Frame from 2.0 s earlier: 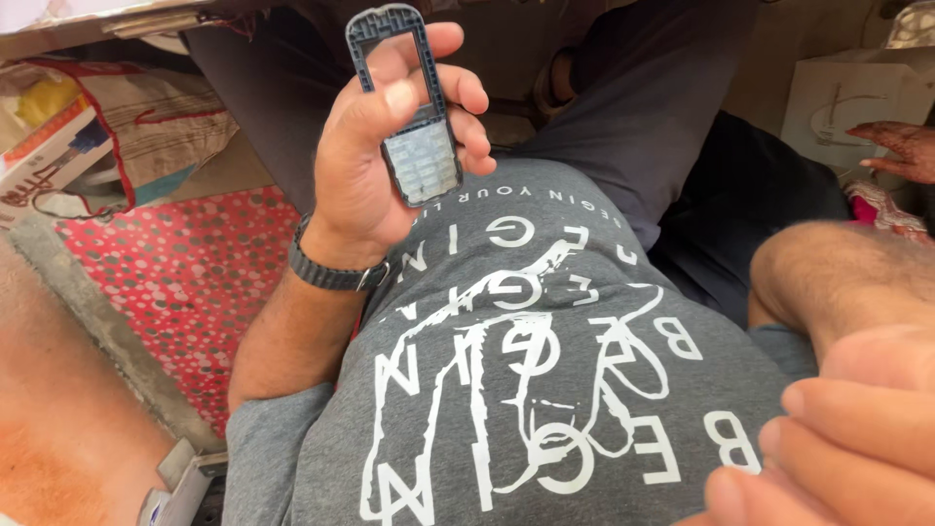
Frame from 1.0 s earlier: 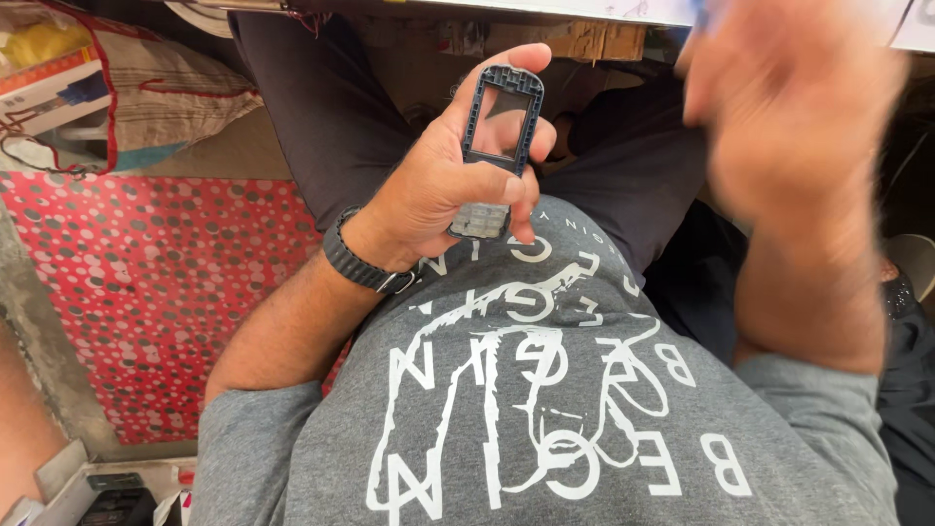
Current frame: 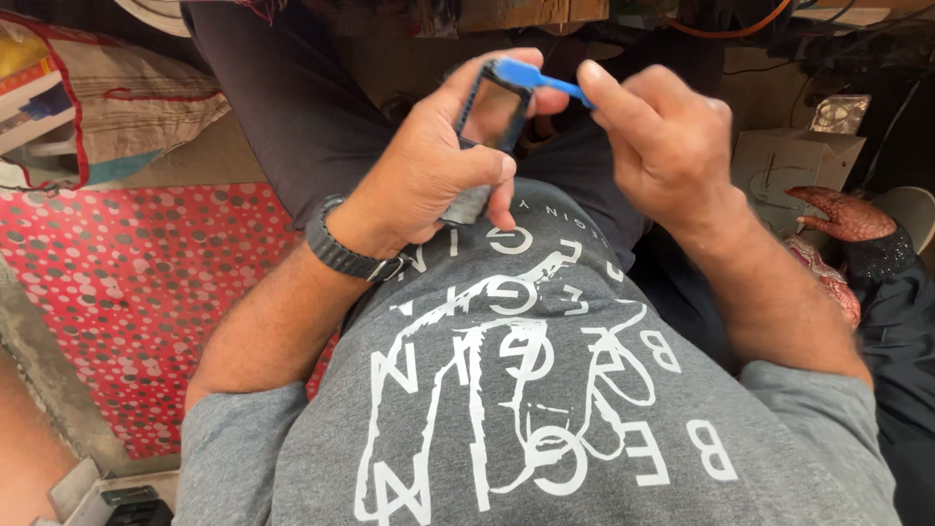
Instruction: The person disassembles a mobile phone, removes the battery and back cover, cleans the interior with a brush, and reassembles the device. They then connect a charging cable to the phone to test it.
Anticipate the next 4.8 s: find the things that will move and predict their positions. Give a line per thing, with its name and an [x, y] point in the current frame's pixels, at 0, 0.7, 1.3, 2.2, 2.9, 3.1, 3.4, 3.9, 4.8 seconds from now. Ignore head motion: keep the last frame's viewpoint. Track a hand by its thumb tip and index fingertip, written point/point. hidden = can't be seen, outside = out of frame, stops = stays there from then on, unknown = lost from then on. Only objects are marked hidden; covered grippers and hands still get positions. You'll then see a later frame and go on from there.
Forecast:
phone front cover with keypad: [486, 142] [506, 126] [518, 120] [516, 108] [516, 99] [513, 104] [526, 112] [513, 115] [505, 105]
blue brush: [562, 88] [573, 76] [573, 108] [595, 114] [552, 125] [584, 123] [556, 130] [583, 113] [627, 55]
left hand: [506, 172]/[534, 53] [520, 159]/[556, 37] [480, 22]/[581, 48] [494, 17]/[579, 36] outside/[579, 27] outside/[576, 27] outside/[586, 35] [465, 9]/[575, 37] [425, 9]/[559, 12]
right hand: [605, 108]/[586, 75] [628, 100]/[624, 60] [621, 118]/[609, 85] [640, 133]/[625, 105] [584, 149]/[575, 113] [604, 150]/[596, 113] [611, 124]/[600, 87] [616, 129]/[611, 93] [644, 100]/[645, 62]

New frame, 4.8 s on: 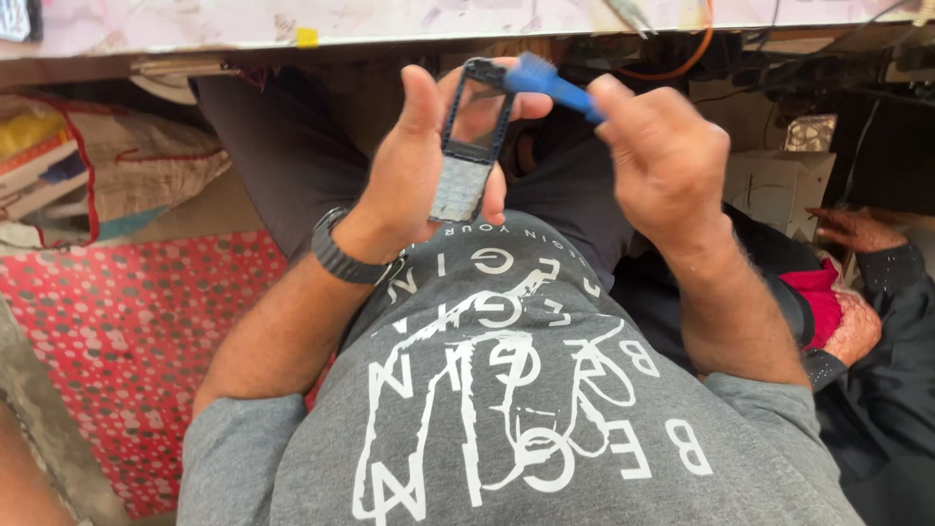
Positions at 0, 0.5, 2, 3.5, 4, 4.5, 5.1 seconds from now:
phone front cover with keypad: [472, 142] [461, 144] [425, 146] [418, 135] [453, 149] [462, 161] [469, 168]
blue brush: [573, 95] outside hidden hidden hidden [627, 22] [495, 135]
left hand: [396, 71]/[513, 65] [453, 97]/[493, 95] [409, 76]/[503, 95] [430, 130]/[438, 65] [469, 181]/[472, 55] [466, 192]/[488, 71] [473, 191]/[494, 89]
right hand: [593, 131]/[586, 100] outside unknown

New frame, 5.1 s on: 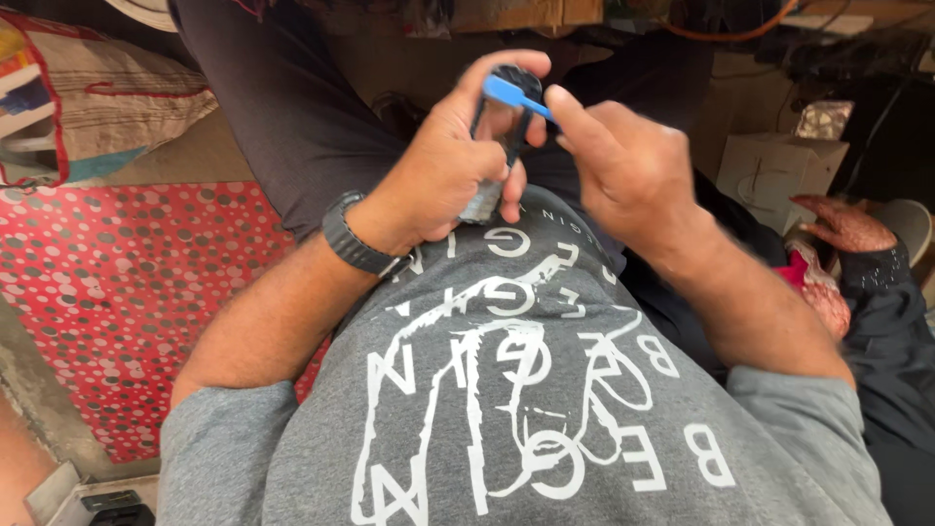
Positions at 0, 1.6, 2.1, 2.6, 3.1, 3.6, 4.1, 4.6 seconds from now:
phone front cover with keypad: [498, 143] [470, 89] [522, 91] [528, 59] outside hidden hidden hidden
blue brush: [541, 110] hidden outside stops
black mobile phone body: hidden hidden hidden outside outside [385, 69] [448, 120] [460, 126]
left hand: [500, 170]/[539, 52] [427, 33]/[503, 4] unknown
right hand: [578, 126]/[569, 84] [514, 135]/[506, 97] [547, 95]/[509, 57] [573, 47]/[506, 4] outside outside [477, 63]/[456, 18] [457, 105]/[453, 38]

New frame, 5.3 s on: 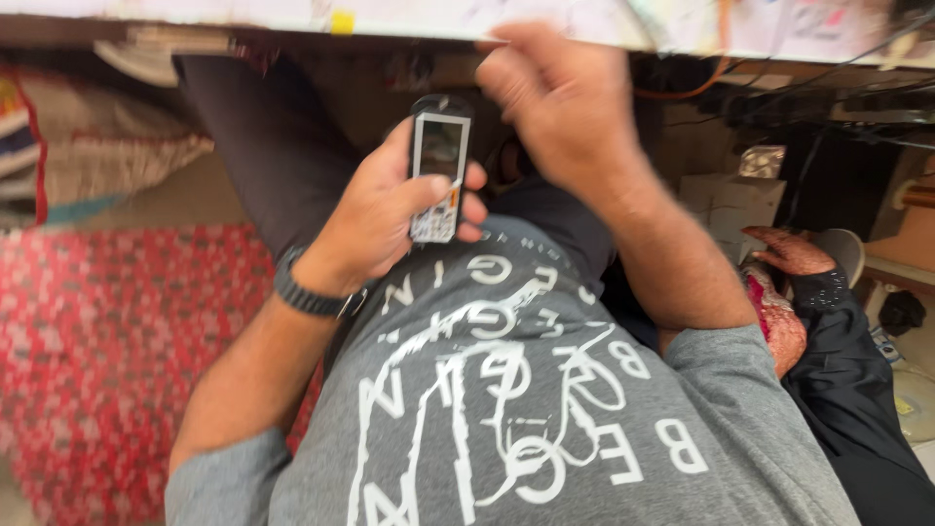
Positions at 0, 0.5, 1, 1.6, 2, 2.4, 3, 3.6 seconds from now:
phone front cover with keypad: hidden outside [627, 23] [439, 128] [413, 136] [418, 146] [452, 153] [491, 170]
black mobile phone body: [437, 171] [442, 144] [415, 146] [396, 158] [403, 153] [409, 157] [454, 165] [492, 178]
left hand: [443, 182]/[457, 129] [406, 118]/[457, 96] [358, 102]/[450, 95] [340, 134]/[420, 120] [361, 135]/[414, 101] [373, 143]/[419, 95] [413, 175]/[406, 137] [473, 196]/[468, 156]
right hand: [492, 73]/[502, 54] outside outside [466, 136]/[431, 96] [426, 167]/[426, 105] [417, 200]/[420, 119] [471, 193]/[476, 146] [523, 187]/[517, 149]

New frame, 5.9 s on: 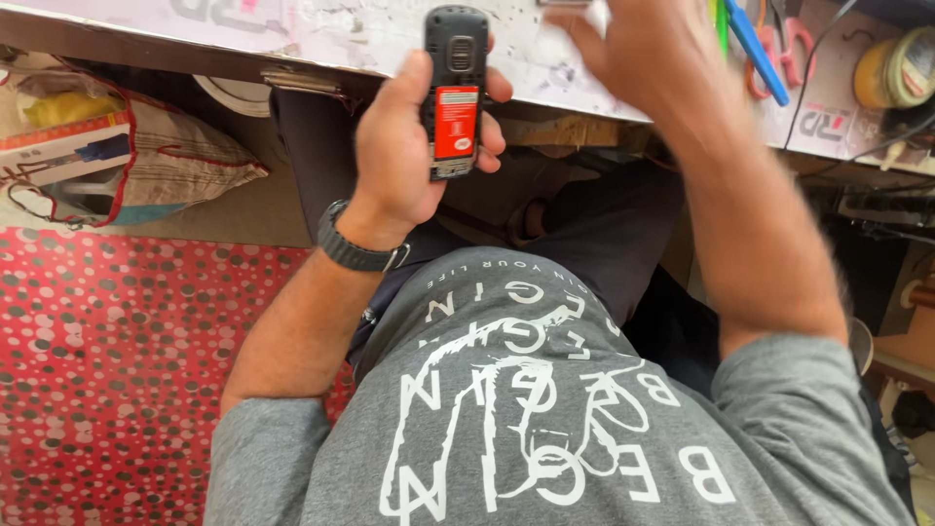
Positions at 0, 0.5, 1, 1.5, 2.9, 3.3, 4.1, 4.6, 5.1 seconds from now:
black mobile phone body: [456, 91] [469, 73] [474, 72] [465, 60] [379, 166] [412, 163] [461, 130] [542, 122] [610, 141]
red phone battery: [456, 123] [469, 103] [476, 97] [475, 89] outside stops
black and white phone battery: hidden outside outside outside outside outside outside [739, 62] [696, 155]
left hand: [409, 56]/[483, 52] [435, 44]/[480, 72] [446, 30]/[487, 67] [438, 20]/[478, 57] [393, 159]/[403, 132] [418, 162]/[437, 134] [425, 100]/[481, 110] [518, 81]/[565, 106] [601, 80]/[635, 128]

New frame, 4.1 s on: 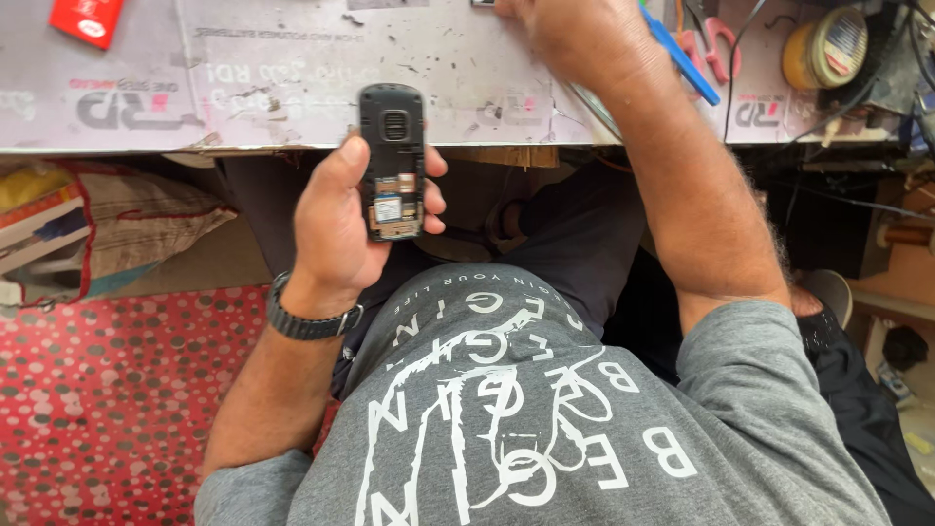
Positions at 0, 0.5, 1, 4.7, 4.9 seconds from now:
black mobile phone body: [393, 162] [474, 142] [548, 149] [569, 93] [589, 95]
black and white phone battery: [485, 3] [626, 86] [610, 175] [616, 95] [644, 99]
left hand: [349, 140]/[412, 138] [440, 107]/[496, 121] [525, 92]/[572, 132] [583, 90]/[598, 79] [604, 89]/[618, 77]
right hand: [516, 6]/[512, 4] [616, 89]/[597, 73] [602, 167]/[614, 135] [761, 30]/[779, 28] [684, 46]/[711, 49]

